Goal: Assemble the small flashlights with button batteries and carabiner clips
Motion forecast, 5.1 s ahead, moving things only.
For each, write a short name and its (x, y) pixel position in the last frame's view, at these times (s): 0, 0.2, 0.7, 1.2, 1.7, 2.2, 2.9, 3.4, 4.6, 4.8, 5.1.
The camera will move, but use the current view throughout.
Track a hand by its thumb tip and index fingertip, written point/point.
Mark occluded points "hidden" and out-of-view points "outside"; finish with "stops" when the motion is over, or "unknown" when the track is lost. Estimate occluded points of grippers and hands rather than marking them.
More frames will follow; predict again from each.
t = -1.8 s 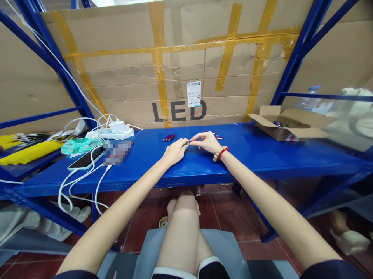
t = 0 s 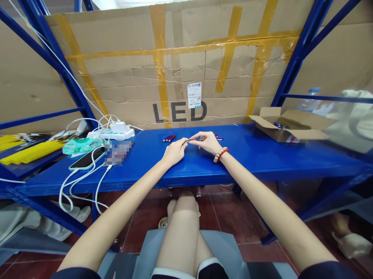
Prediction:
right hand: (188, 143)/(189, 141) (189, 144)/(190, 143) (189, 145)/(192, 145) (189, 148)/(195, 152) (190, 137)/(192, 142) (200, 140)/(203, 142) (208, 140)/(210, 139) (207, 139)/(206, 139) (191, 143)/(189, 139) stops

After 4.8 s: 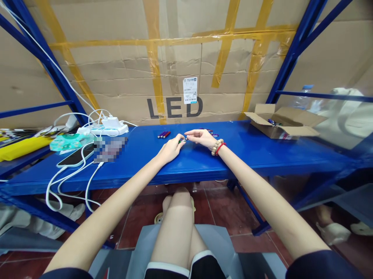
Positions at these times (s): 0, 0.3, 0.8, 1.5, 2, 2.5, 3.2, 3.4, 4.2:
right hand: (187, 138)/(184, 135) (187, 139)/(183, 134) (187, 139)/(186, 139) (187, 145)/(189, 148) (185, 140)/(186, 138) (185, 143)/(187, 141) stops

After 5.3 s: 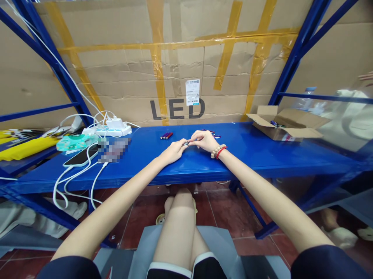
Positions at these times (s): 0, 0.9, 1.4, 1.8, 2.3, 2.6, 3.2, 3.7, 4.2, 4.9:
right hand: (187, 145)/(188, 144) (188, 146)/(190, 145) (188, 146)/(191, 146) (188, 145)/(190, 147) (189, 143)/(190, 145) (190, 142)/(192, 143) (190, 137)/(192, 140) (187, 137)/(195, 144) (185, 135)/(192, 143) (189, 137)/(189, 138)

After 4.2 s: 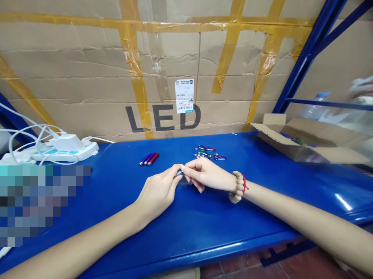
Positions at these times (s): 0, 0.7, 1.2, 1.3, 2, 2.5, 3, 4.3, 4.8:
small green flashlight: (178, 173) (175, 171) (181, 178) (181, 179) (172, 172) stops
silver button battery: hidden hidden hidden hidden hidden hidden (201, 163) (183, 171) (184, 167)
left hand: (179, 175)/(184, 174) (177, 172)/(181, 173) (182, 178)/(187, 182) (182, 180)/(185, 184) (179, 171)/(181, 172) stops
right hand: (176, 171)/(189, 182) (182, 173)/(182, 170) (185, 178)/(187, 176) (185, 178)/(187, 178) (199, 141)/(202, 144) (209, 151)/(212, 153) (200, 163)/(200, 160) (181, 175)/(183, 174) (185, 165)/(181, 159)

